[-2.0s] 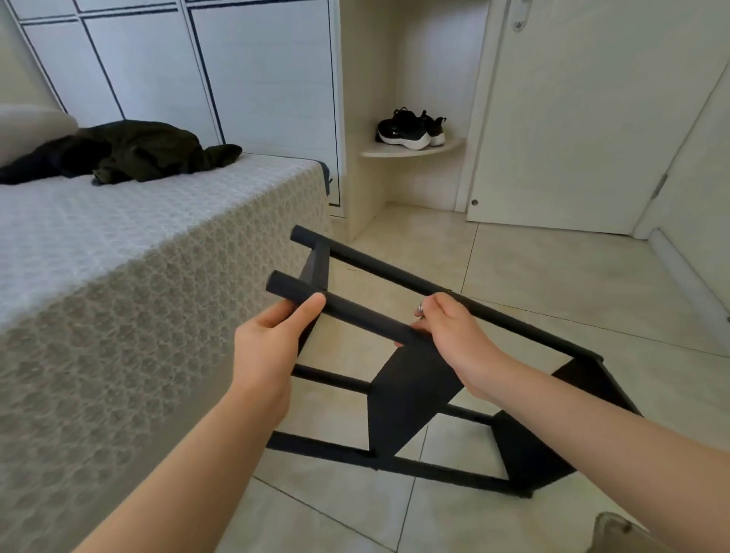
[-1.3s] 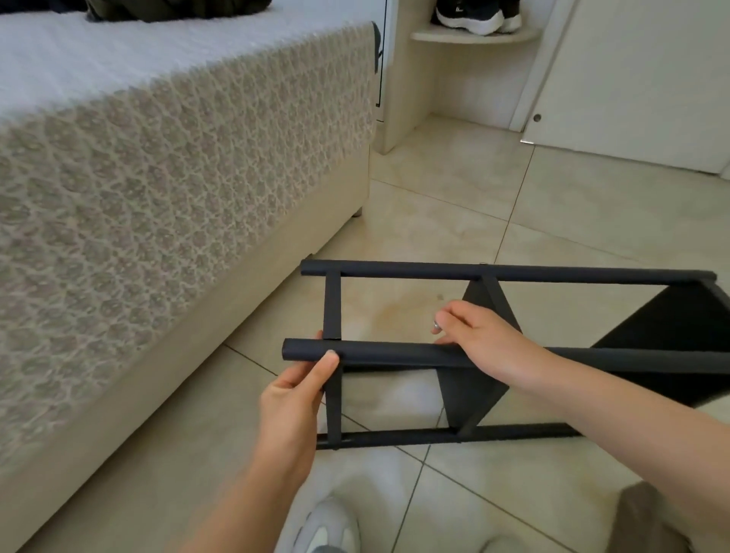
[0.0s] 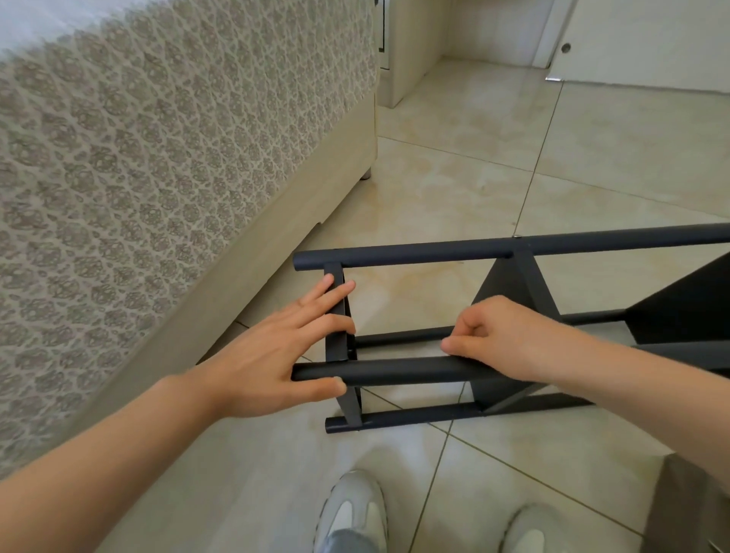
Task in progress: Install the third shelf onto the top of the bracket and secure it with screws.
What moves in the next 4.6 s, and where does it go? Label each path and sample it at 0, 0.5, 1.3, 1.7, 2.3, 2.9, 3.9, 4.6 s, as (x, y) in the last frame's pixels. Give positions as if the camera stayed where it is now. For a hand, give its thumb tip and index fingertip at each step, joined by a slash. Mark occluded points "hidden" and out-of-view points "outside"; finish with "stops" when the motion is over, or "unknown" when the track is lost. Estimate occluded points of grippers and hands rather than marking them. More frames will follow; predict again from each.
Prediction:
black three-tier shelf rack: (516, 331) (502, 312) (512, 350) (508, 350) (513, 351) stops
left hand: (349, 383)/(359, 334) (347, 380)/(360, 299) (361, 453)/(359, 349) (360, 460)/(361, 354) (359, 453)/(362, 353) (360, 457)/(363, 355) (356, 454)/(365, 351) (356, 448)/(363, 347)
right hand: (435, 340)/(451, 356) (349, 333)/(342, 338) (347, 417)/(343, 425) (345, 426)/(337, 435) (343, 425)/(342, 430) (337, 425)/(334, 434) (340, 424)/(341, 432) (339, 421)/(333, 428)

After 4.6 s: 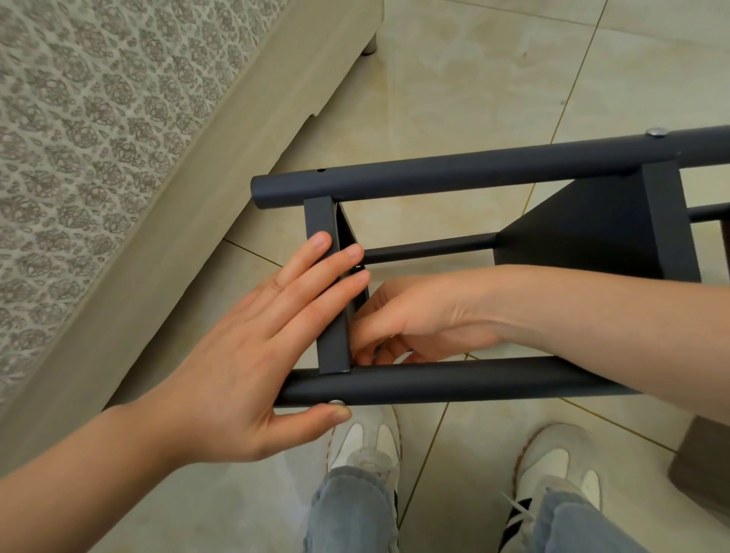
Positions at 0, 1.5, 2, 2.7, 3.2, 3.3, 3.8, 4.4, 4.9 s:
black three-tier shelf rack: (593, 260) (591, 245) (593, 253) (596, 255) (596, 255) (597, 255) (596, 257) (593, 259) (580, 230)
left hand: (357, 394)/(362, 266) (360, 390)/(365, 261) (360, 394)/(365, 265) (361, 395)/(366, 264) (360, 395)/(365, 268) (359, 395)/(367, 267) (360, 395)/(366, 264) (357, 388)/(367, 260) (353, 328)/(354, 225)
right hand: (338, 356)/(331, 364) (345, 350)/(355, 357) (341, 354)/(350, 364) (342, 355)/(339, 365) (340, 351)/(335, 360) (343, 354)/(333, 358) (341, 353)/(341, 361) (342, 336)/(330, 352) (357, 295)/(344, 296)

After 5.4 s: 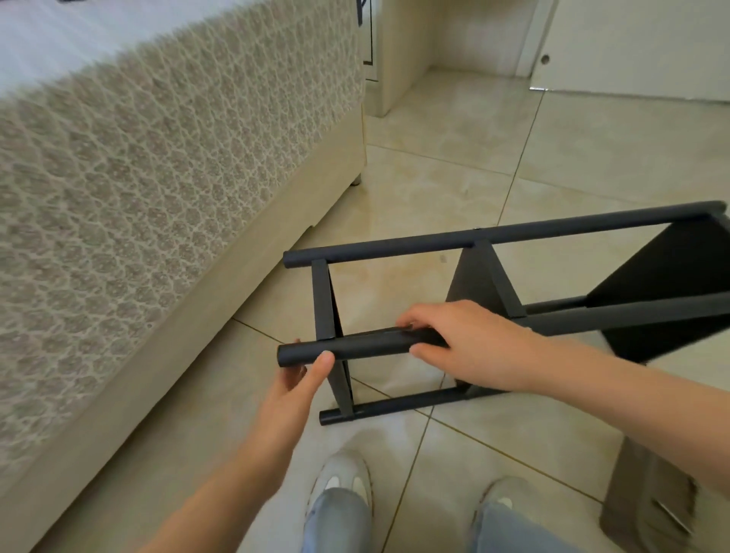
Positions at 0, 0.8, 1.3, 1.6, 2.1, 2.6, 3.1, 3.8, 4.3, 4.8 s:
black three-tier shelf rack: (488, 310) (488, 303) (508, 276) (545, 237) (550, 164) (623, 213) (672, 222) (558, 219) (724, 199) (672, 209)
left hand: (329, 355)/(314, 334) (308, 305)/(313, 302) (333, 164)/(340, 182) outside outside outside outside outside outside outside
right hand: (406, 345)/(391, 322) (447, 305)/(426, 293) (497, 222)/(473, 204) (581, 141)/(553, 114) (651, 71)/(646, 19) (645, 213)/(658, 147) (696, 209)/(681, 191) outside outside outside

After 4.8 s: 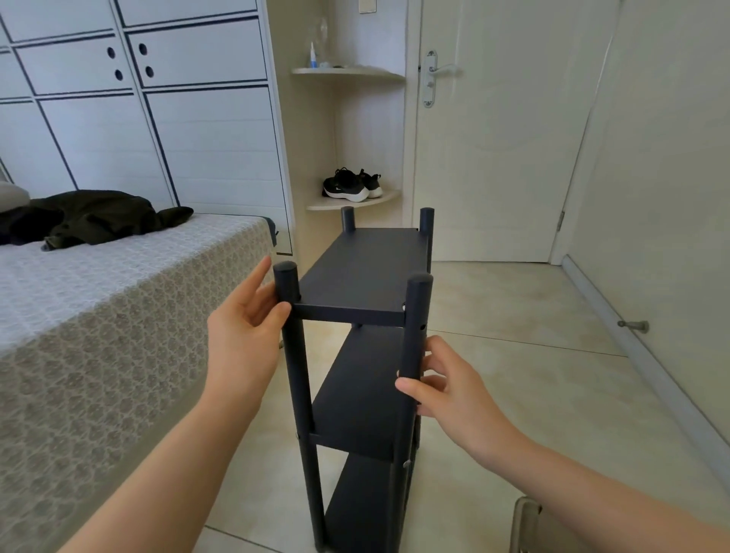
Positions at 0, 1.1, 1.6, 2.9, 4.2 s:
black three-tier shelf rack: (365, 388) (347, 400) (348, 401) (346, 399) (389, 420)
left hand: (278, 307)/(264, 256) (401, 333)/(382, 296) (402, 335)/(386, 308) (355, 330)/(364, 341) (432, 350)/(429, 327)
right hand: (395, 378)/(401, 350) (368, 378)/(370, 352) (374, 378)/(364, 357) (387, 339)/(378, 304) (534, 479)/(529, 474)

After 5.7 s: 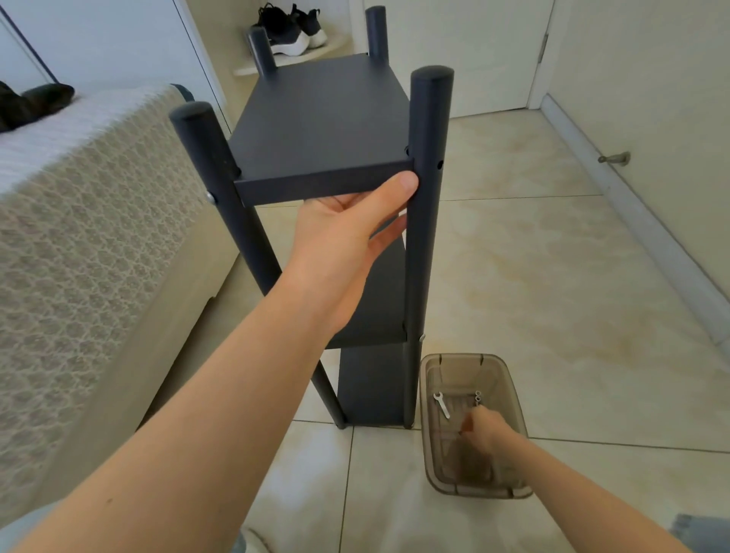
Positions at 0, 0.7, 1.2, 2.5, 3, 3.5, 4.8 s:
long silver screw: hidden hidden hidden (461, 154) (468, 156) (458, 157) (445, 151)
left hand: (403, 189)/(410, 171) (396, 195)/(408, 176) (395, 196)/(398, 176) (393, 175)/(402, 172) (394, 175)/(401, 170) (393, 172)/(399, 174) (396, 169)/(405, 171)
right hand: (465, 430)/(467, 429) (476, 422)/(466, 412) (460, 409)/(453, 396) (465, 182)/(466, 155) (482, 179)/(480, 160) (467, 184)/(465, 170) (442, 164)/(452, 163)

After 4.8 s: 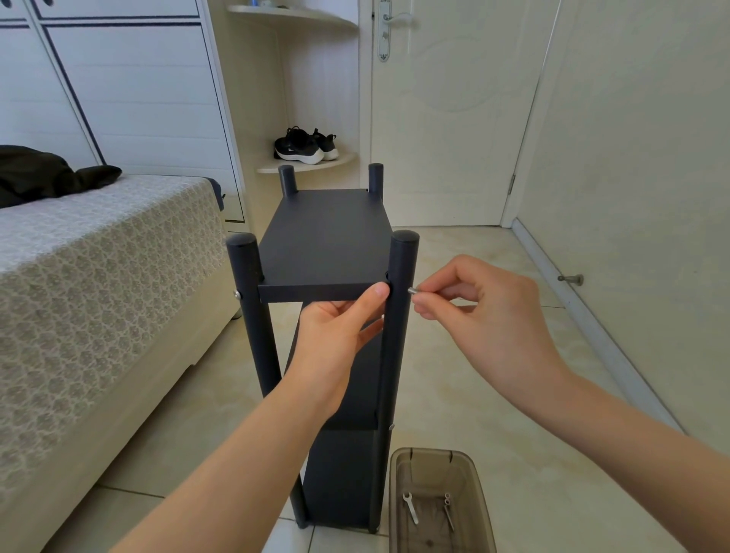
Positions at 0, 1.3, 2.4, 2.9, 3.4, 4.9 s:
right hand: (414, 293)/(420, 295) (413, 296)/(417, 292) (407, 298)/(414, 296) (409, 298)/(412, 299) (404, 297)/(412, 292) (404, 283)/(410, 269)

